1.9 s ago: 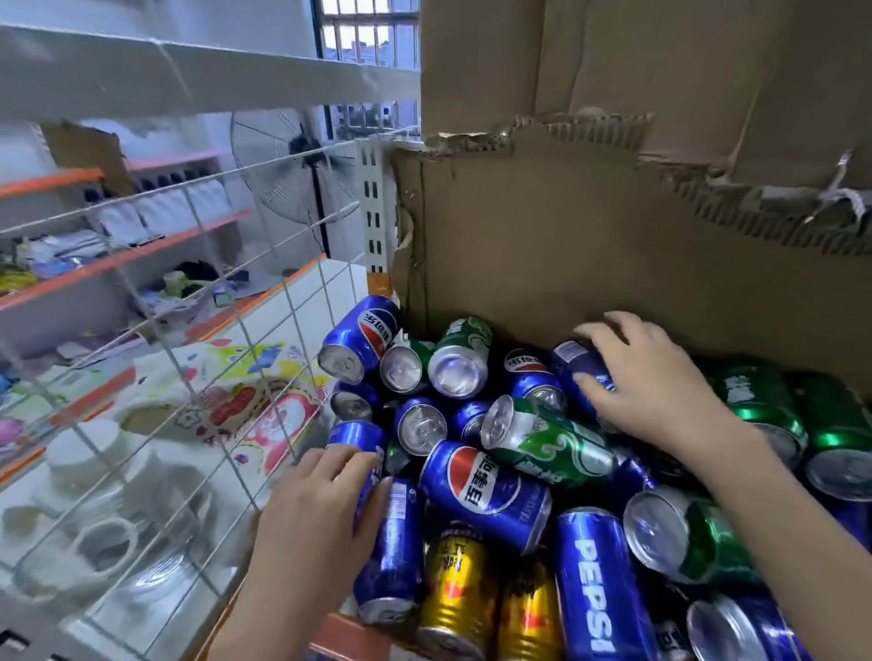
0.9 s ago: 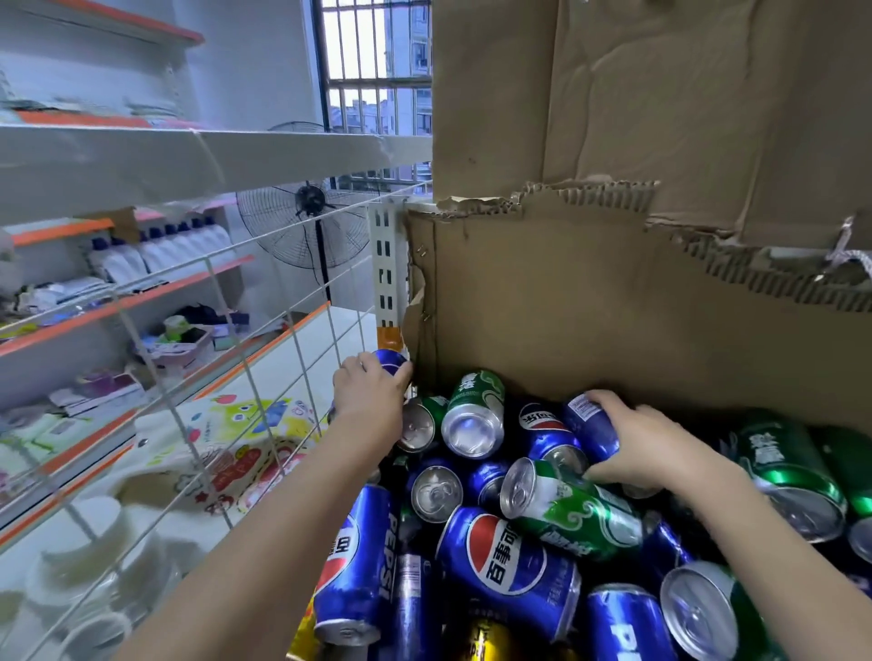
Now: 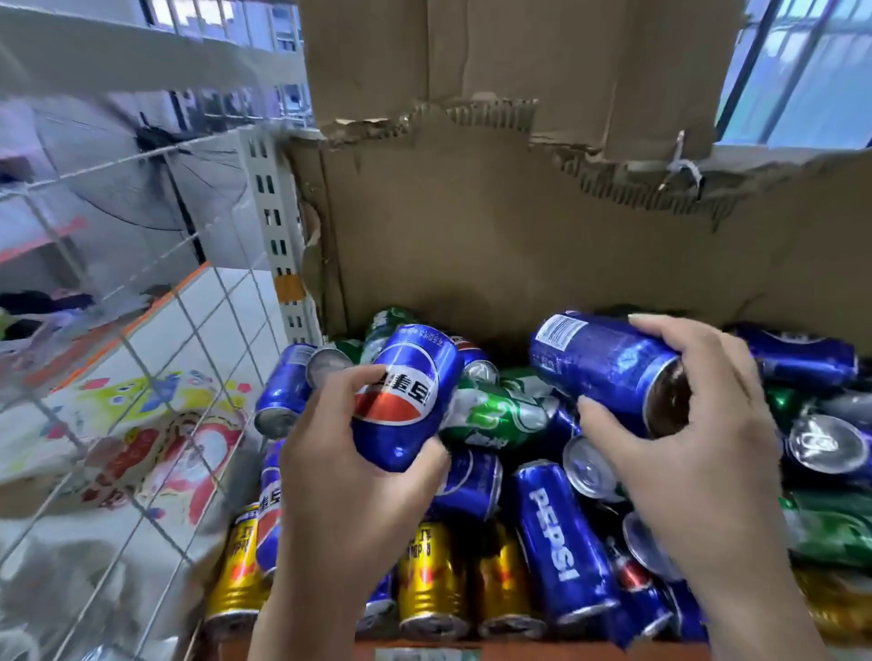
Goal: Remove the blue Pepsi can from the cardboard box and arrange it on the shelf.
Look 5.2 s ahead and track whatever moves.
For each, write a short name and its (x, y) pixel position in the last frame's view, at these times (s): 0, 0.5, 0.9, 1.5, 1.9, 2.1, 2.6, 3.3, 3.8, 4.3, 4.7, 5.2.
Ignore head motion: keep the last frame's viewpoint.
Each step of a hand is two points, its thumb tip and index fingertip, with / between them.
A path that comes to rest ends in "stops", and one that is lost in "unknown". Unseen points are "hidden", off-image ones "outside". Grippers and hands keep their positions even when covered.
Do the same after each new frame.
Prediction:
blue Pepsi can: (405, 395) (857, 652) outside outside outside outside outside outside outside outside outside hidden
blue Pepsi can: (609, 371) outside hidden outside outside outside outside outside outside outside hidden hidden
left hand: (438, 443)/(403, 374) outside/(823, 581) outside outside outside outside outside outside outside outside outside outside
right hand: (574, 405)/(612, 324) outside unknown

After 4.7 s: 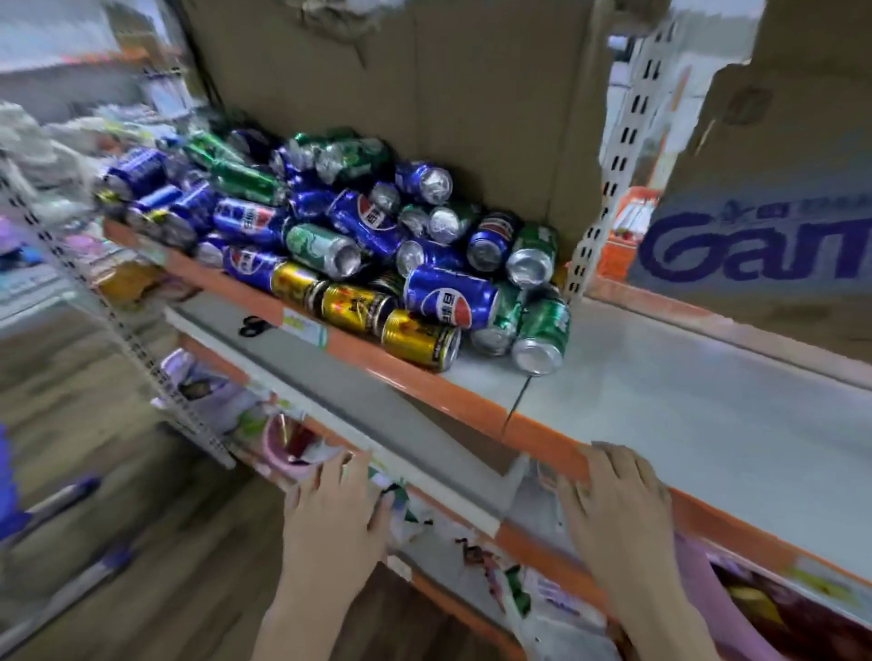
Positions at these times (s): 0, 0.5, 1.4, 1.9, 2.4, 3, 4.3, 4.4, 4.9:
green Sprite can: hidden (210, 125) (210, 125) (210, 125) (210, 125) (210, 125) (184, 75) (151, 66) (127, 126)
green Sprite can: (215, 151) (215, 151) (215, 151) (215, 151) (215, 151) (212, 153) (230, 130) (220, 129) (188, 192)
left hand: (383, 540)/(366, 485) (281, 403)/(270, 374) (181, 306)/(181, 283) (94, 246)/(93, 229) (152, 175)/(148, 161) (134, 153)/(141, 154) (204, 98)/(195, 52) (175, 89)/(161, 35) (133, 156)/(135, 106)
right hand: (570, 478)/(583, 464) (436, 404)/(452, 385) (290, 333)/(331, 318) (180, 249)/(208, 226) (209, 158)/(223, 134) (170, 154)/(200, 112) (175, 117)/(180, 77) (164, 115)/(163, 70) (120, 154)/(133, 121)

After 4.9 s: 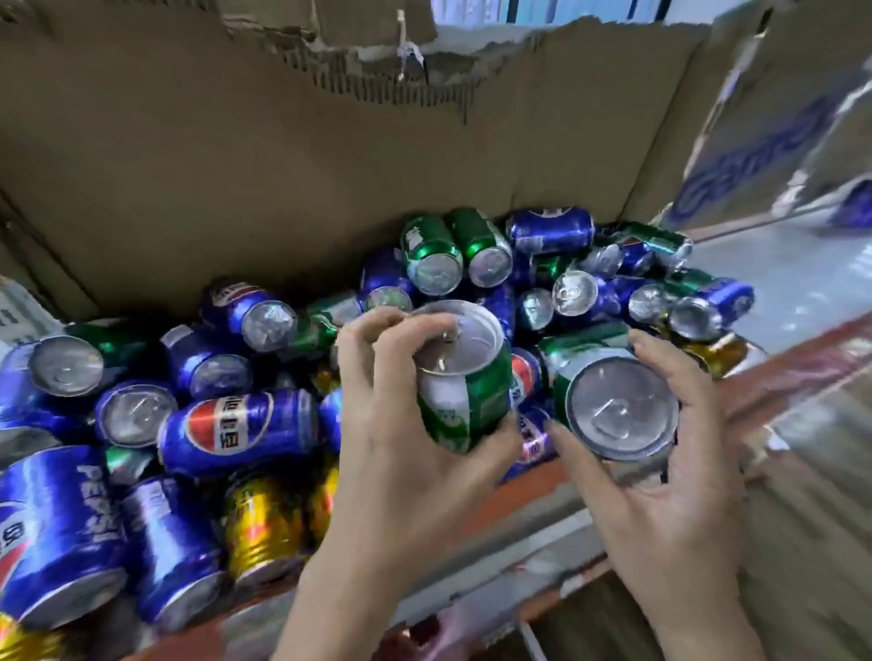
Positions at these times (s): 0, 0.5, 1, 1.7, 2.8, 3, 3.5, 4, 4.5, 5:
green Sprite can: (461, 375) outside outside (800, 249) (745, 228) stops
green Sprite can: (609, 393) outside outside (864, 257) (768, 222) stops
left hand: (507, 418)/(454, 326) outside outside (826, 268)/(799, 222) (774, 272)/(748, 245) (785, 315)/(765, 293) (829, 531)/(815, 516) outside outside outside
right hand: (548, 426)/(623, 335) outside outside (861, 256)/(870, 230) (784, 247)/(792, 208) (793, 293)/(793, 258) (815, 425)/(789, 387) (717, 511)/(697, 468) (549, 539)/(527, 496) (415, 606)/(409, 544)

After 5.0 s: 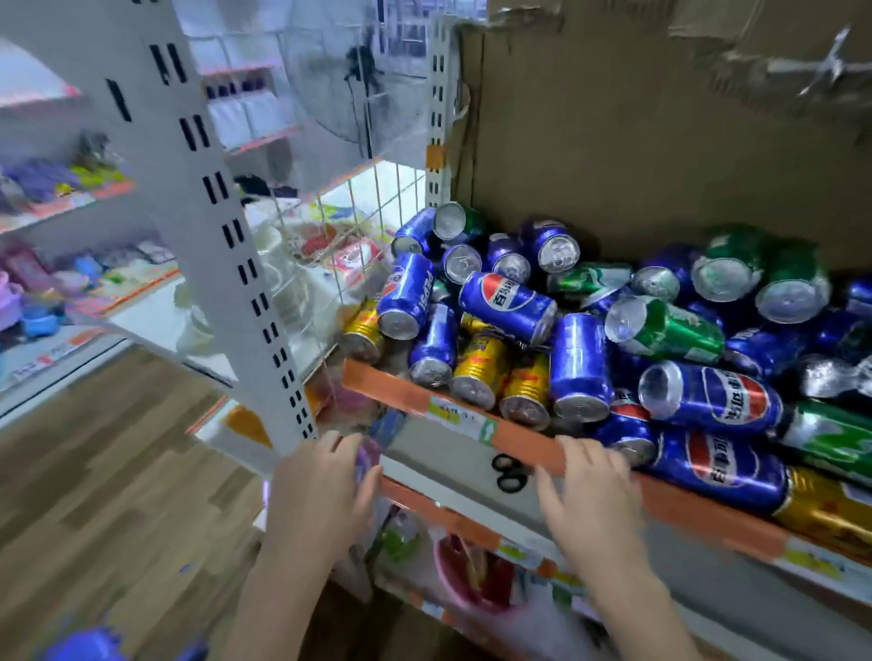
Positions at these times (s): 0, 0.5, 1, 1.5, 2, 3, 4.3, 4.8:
blue Pepsi can: (406, 294) (406, 294) (406, 294) (417, 268) (415, 264) (605, 499) outside outside
blue Pepsi can: (508, 307) (508, 307) (481, 296) (492, 281) (511, 269) (787, 620) outside outside
left hand: (376, 474)/(356, 468) (409, 423)/(399, 400) (400, 332)/(392, 307) (447, 283)/(428, 256) (438, 284)/(418, 250) (632, 530)/(626, 471) outside outside
right hand: (537, 474)/(557, 440) (508, 393)/(527, 362) (461, 319)/(489, 256) (483, 327)/(500, 258) (491, 306)/(524, 236) (712, 626)/(832, 578) outside outside

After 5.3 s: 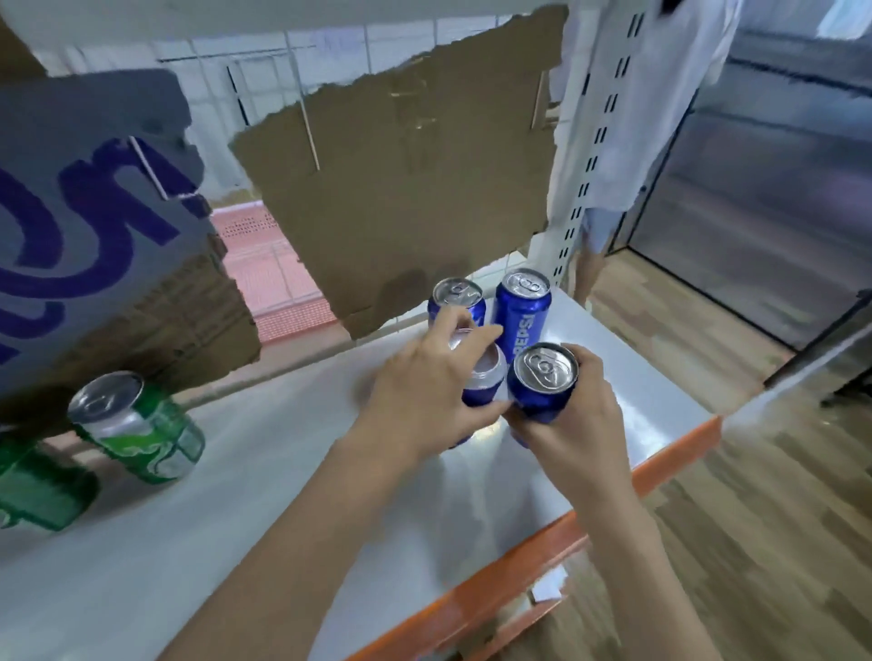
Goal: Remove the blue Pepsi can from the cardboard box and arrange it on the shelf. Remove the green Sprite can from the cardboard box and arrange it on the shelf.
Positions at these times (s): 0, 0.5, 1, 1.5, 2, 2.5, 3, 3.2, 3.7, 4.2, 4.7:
blue Pepsi can: (541, 386) (560, 372) (558, 382) stops
left hand: (506, 406)/(494, 331) (504, 376)/(481, 323) (306, 586)/(288, 525) unknown
right hand: (509, 412)/(541, 356) (526, 386)/(579, 329) (445, 557)/(481, 502) outside unknown

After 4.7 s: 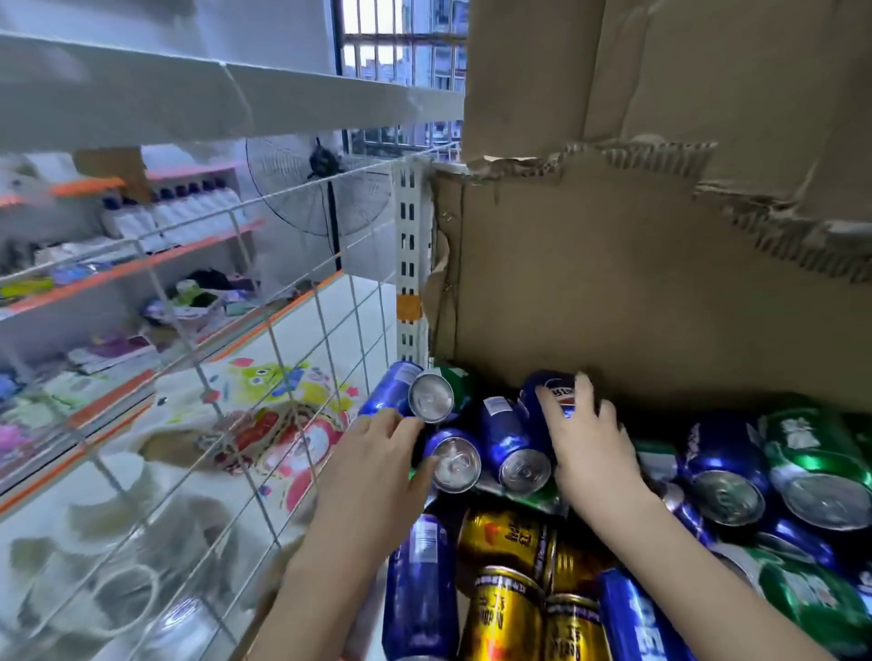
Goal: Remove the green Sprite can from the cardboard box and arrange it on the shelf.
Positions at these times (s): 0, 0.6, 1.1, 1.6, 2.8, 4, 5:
green Sprite can: (439, 394) (454, 382) (469, 371) (684, 534) hidden outside outside
blue Pepsi can: (550, 401) (548, 403) (570, 401) outside hidden hidden outside
left hand: (433, 470)/(415, 449) (465, 408)/(461, 370) (473, 390)/(453, 346) (691, 601)/(640, 483) unknown
right hand: (566, 459)/(541, 379) (570, 451)/(548, 378) (572, 438)/(576, 365) outside unknown

